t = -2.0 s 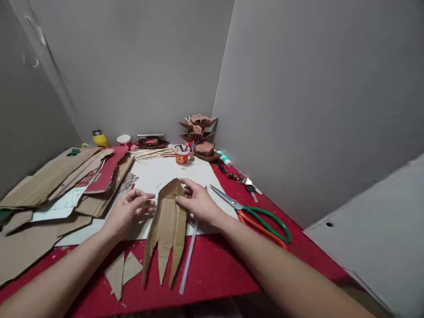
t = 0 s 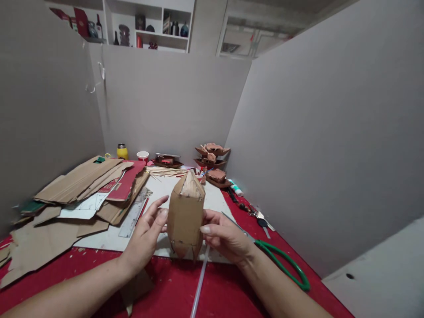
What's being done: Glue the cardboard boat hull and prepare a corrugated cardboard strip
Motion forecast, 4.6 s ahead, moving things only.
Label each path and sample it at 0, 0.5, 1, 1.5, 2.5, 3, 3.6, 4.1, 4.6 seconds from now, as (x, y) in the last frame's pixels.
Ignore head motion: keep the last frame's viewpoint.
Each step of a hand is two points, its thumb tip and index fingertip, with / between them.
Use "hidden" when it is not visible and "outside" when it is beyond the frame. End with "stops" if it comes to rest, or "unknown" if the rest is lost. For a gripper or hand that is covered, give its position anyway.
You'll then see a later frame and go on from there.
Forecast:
brown cardboard boat hull: (185, 215) (184, 219) (191, 209) (175, 217) (179, 263) (187, 274) stops
left hand: (168, 208)/(170, 198) (171, 209)/(173, 198) (169, 210)/(168, 194) (145, 186)/(142, 179) (170, 224)/(168, 204) (185, 227)/(179, 223) (187, 234)/(193, 236) (187, 227)/(191, 235) (187, 229)/(186, 242)
right hand: (202, 231)/(197, 222) (203, 237)/(191, 221) (197, 231)/(192, 221) (190, 234)/(181, 230) (194, 225)/(185, 216) (190, 228)/(189, 228) (192, 235)/(191, 236) (191, 233)/(192, 235) (189, 230)/(192, 236)

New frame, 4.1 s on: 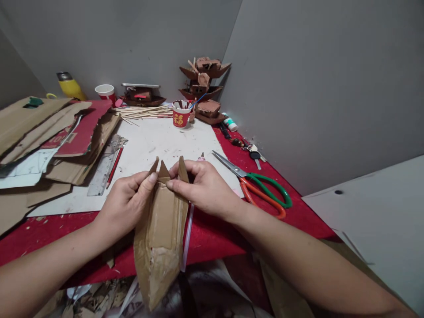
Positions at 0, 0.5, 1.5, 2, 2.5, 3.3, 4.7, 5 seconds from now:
left hand: (161, 179)/(170, 185) (163, 181)/(164, 195) (165, 189)/(163, 197) (168, 188)/(165, 195) (170, 193)/(169, 198) (169, 192)/(168, 200) (164, 188)/(170, 187) (168, 190)/(172, 195)
right hand: (168, 184)/(170, 186) (165, 181)/(169, 187) (171, 186)/(169, 186) (171, 186)/(170, 192) (174, 192)/(169, 197) (176, 192)/(174, 199) (174, 181)/(171, 189) (173, 185)/(172, 194)

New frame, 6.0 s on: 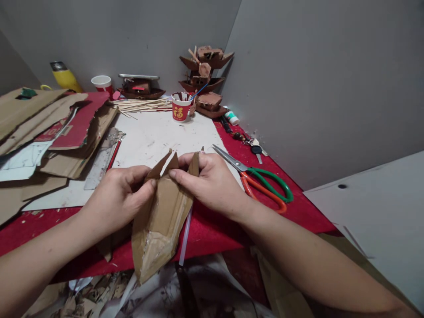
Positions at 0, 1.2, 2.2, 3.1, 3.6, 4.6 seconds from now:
brown cardboard boat hull: (162, 216) (162, 223) (160, 229) (160, 230) (160, 222) (155, 229)
left hand: (155, 183)/(155, 194) (155, 187)/(159, 197) (160, 179)/(167, 179) (161, 178)/(167, 183) (165, 184)/(169, 187) (160, 187)/(163, 193)
right hand: (173, 173)/(170, 180) (171, 176)/(168, 184) (170, 174)/(169, 186) (169, 173)/(173, 187) (169, 180)/(163, 185) (171, 185)/(183, 196)

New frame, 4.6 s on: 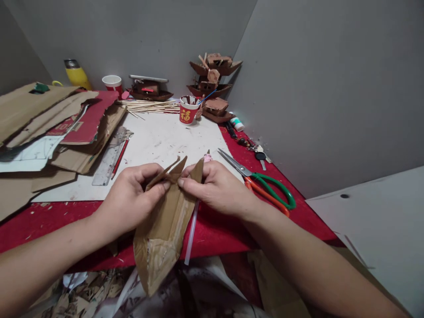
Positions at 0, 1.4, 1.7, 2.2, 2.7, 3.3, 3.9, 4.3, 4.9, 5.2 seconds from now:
brown cardboard boat hull: (165, 225) (164, 237) (161, 231) (162, 225) (163, 226) (165, 230) (171, 235) (181, 252) (178, 248) (178, 253)
left hand: (170, 185)/(173, 191) (169, 188)/(170, 198) (171, 185)/(168, 199) (169, 180)/(168, 191) (175, 189)/(181, 186) (178, 189)/(183, 180) (172, 188)/(168, 195) (175, 206)/(169, 208) (180, 203)/(171, 202) (178, 199)/(166, 206)
right hand: (181, 184)/(192, 195) (177, 192)/(187, 199) (178, 186)/(194, 198) (177, 177)/(181, 185) (176, 184)/(187, 192) (173, 180)/(177, 187) (174, 186)/(180, 197) (176, 200)/(187, 210) (174, 194)/(174, 205) (173, 196)/(181, 211)

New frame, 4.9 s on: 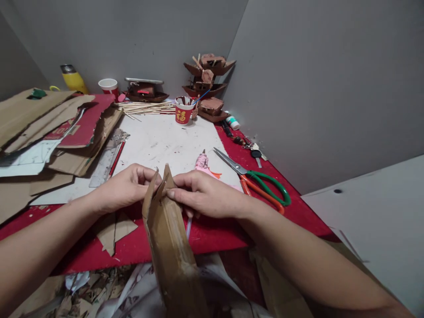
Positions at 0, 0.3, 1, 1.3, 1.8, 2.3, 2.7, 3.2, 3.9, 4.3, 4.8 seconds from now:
brown cardboard boat hull: (172, 246) (171, 251) (172, 257) (165, 256) (165, 256) (172, 250) (161, 248) (161, 229) (154, 226) stops
left hand: (173, 202)/(165, 201) (170, 198)/(159, 205) (168, 198)/(159, 213) (170, 204)/(156, 214) (177, 204)/(159, 212) (173, 200)/(155, 209) (169, 194)/(157, 205) unknown
right hand: (168, 194)/(169, 204) (167, 195)/(174, 210) (168, 191)/(172, 201) (173, 198)/(175, 206) (172, 198)/(175, 205) (174, 204)/(176, 209) (170, 199)/(172, 204) (172, 181)/(178, 188) (171, 180)/(164, 188) (170, 180)/(162, 187) (173, 180)/(167, 186)

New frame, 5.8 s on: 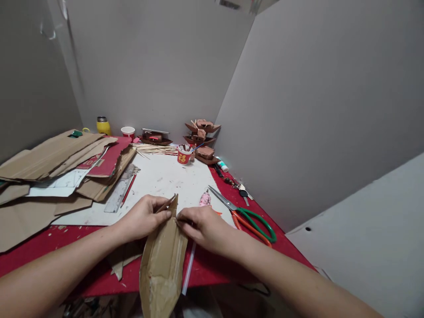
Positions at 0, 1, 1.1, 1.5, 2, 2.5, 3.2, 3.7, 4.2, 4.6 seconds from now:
brown cardboard boat hull: (163, 261) (167, 261) (167, 261) (166, 264) (172, 243) (175, 239) (178, 250) (179, 230) (177, 242) (168, 250)
right hand: (183, 226)/(183, 232) (182, 208)/(181, 217) (182, 207)/(180, 215) (180, 207)/(178, 215) (183, 194)/(184, 200) (183, 190)/(183, 197) (185, 192)/(187, 201) (192, 183)/(195, 193) (185, 190)/(190, 201) (175, 198)/(175, 208)

